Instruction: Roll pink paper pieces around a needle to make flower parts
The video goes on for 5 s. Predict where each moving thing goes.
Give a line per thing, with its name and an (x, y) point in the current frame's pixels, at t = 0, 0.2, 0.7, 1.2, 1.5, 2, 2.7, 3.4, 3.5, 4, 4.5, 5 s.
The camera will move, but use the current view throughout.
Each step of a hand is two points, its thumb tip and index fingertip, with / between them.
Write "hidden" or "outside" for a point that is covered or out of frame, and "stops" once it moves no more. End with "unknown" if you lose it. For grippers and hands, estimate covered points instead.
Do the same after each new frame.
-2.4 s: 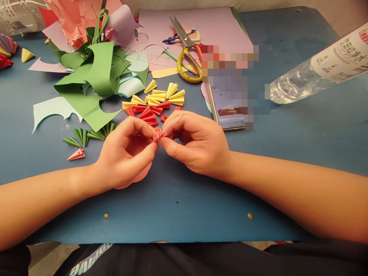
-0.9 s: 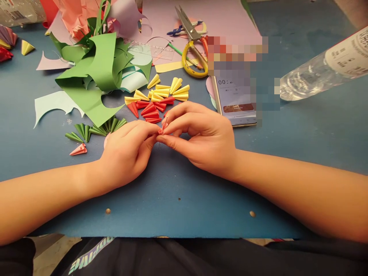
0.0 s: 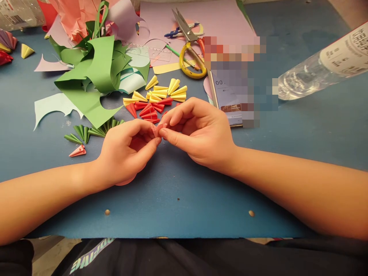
rolled pink paper cone piece: (158, 130) (158, 128) (158, 128) (156, 132) (156, 132) (156, 131) (156, 131) (155, 133) (156, 134) (160, 142) (168, 146) (161, 160)
thin metal needle: hidden hidden hidden hidden hidden hidden hidden hidden hidden hidden (173, 133) (175, 146)
left hand: (160, 140)/(158, 140) (159, 139)/(157, 139) (159, 134)/(153, 136) (160, 140)/(157, 142) (160, 139)/(158, 140) (160, 139)/(159, 140) (161, 138)/(158, 139) (167, 145)/(159, 145) (167, 146)/(159, 146) (169, 151)/(160, 154) (172, 157)/(162, 162) (158, 166)/(160, 166)
right hand: (157, 136)/(173, 129) (159, 132)/(168, 128) (156, 133)/(168, 118) (156, 134)/(163, 135) (158, 135)/(161, 135) (158, 135)/(162, 135) (160, 135)/(156, 131) (156, 143)/(160, 137) (156, 143)/(159, 138) (159, 145)/(162, 144) (170, 115)/(175, 121) (166, 111)/(175, 115)

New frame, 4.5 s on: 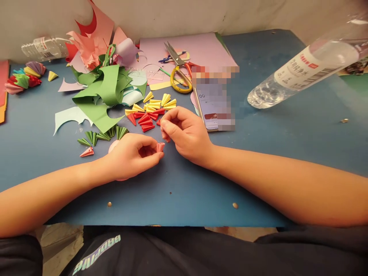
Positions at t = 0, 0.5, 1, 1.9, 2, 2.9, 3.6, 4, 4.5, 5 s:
rolled pink paper cone piece: (161, 146) (155, 156) (123, 144) (141, 157) (142, 156) (142, 159) (144, 153) stops
thin metal needle: (163, 135) (167, 147) (157, 144) (140, 140) stops
left hand: (164, 155)/(157, 160) (152, 160)/(154, 162) (126, 149)/(127, 146) (141, 161)/(145, 162) (141, 162)/(144, 162) (140, 161)/(141, 162) (141, 155)/(141, 157) stops
right hand: (160, 121)/(165, 126) (157, 118)/(166, 122) (150, 143)/(155, 142) (146, 159)/(142, 159) (147, 159)/(142, 160) (147, 162)/(141, 163) (147, 156)/(141, 157) (146, 155)/(141, 155) (144, 158)/(144, 158) (145, 157)/(144, 158)

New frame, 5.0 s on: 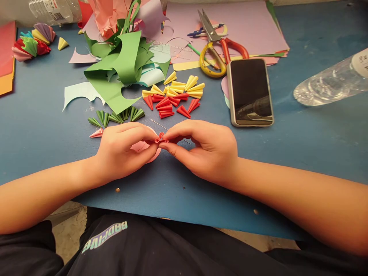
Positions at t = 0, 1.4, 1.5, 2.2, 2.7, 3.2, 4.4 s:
left hand: (158, 142)/(158, 144) (161, 146)/(162, 147) (162, 146)/(162, 149) (161, 147)/(162, 149) (160, 143)/(164, 147) (158, 142)/(167, 143) (161, 145)/(167, 142)
right hand: (162, 144)/(162, 145) (168, 143)/(165, 149) (170, 142)/(164, 148) (166, 145)/(160, 149) (163, 143)/(164, 143) (165, 141)/(158, 142) (168, 141)/(165, 149)

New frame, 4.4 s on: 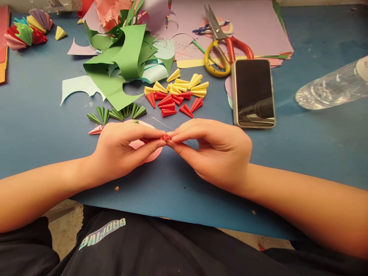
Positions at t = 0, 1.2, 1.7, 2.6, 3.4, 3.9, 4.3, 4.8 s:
rolled pink paper cone piece: (166, 138) hidden hidden (98, 122) stops
pink paper circle: (148, 147) (148, 147) (137, 142) (150, 143) (154, 144) stops
left hand: (164, 143)/(170, 141) (111, 127)/(118, 126) (129, 143)/(126, 138) (141, 157)/(139, 154) (144, 155)/(153, 144) (144, 157)/(150, 147) (144, 154)/(146, 156) (145, 157)/(146, 155)
right hand: (171, 140)/(168, 148) (139, 153)/(132, 138) (140, 155)/(144, 151) (153, 153)/(155, 139) (161, 145)/(162, 140) (154, 155)/(158, 141) (152, 165)/(156, 148) (155, 162)/(157, 144)

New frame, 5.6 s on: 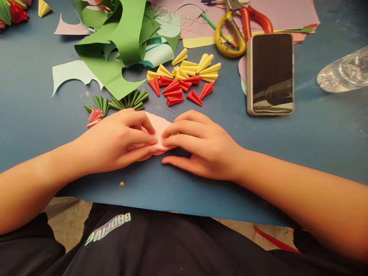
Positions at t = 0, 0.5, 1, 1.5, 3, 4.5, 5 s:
left hand: (155, 146)/(157, 148) (154, 148)/(156, 143) (152, 150)/(157, 148) (151, 149)/(153, 148) (147, 163)/(158, 146) (147, 160)/(143, 154) (148, 161)/(153, 150)
right hand: (163, 157)/(165, 146) (172, 145)/(165, 146) (169, 147)/(164, 148) (168, 148)/(165, 150) (168, 154)/(170, 153) (172, 150)/(174, 151) (169, 155)/(170, 153)

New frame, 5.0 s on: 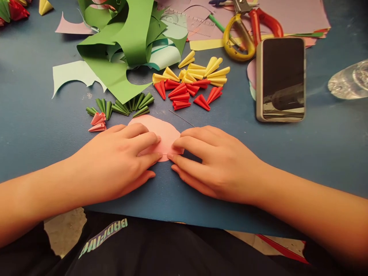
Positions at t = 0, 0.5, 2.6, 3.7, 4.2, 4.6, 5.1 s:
left hand: (153, 168)/(157, 156) (153, 161)/(142, 157) (157, 162)/(152, 164) (157, 163)/(153, 160) (155, 160)/(153, 157) (156, 161)/(153, 158) (161, 152)/(157, 151)
right hand: (175, 162)/(175, 159) (175, 156)/(178, 152) (173, 159)/(172, 154) (171, 160)/(168, 149) (170, 160)/(167, 149) (170, 160)/(165, 151) (170, 155)/(165, 150)

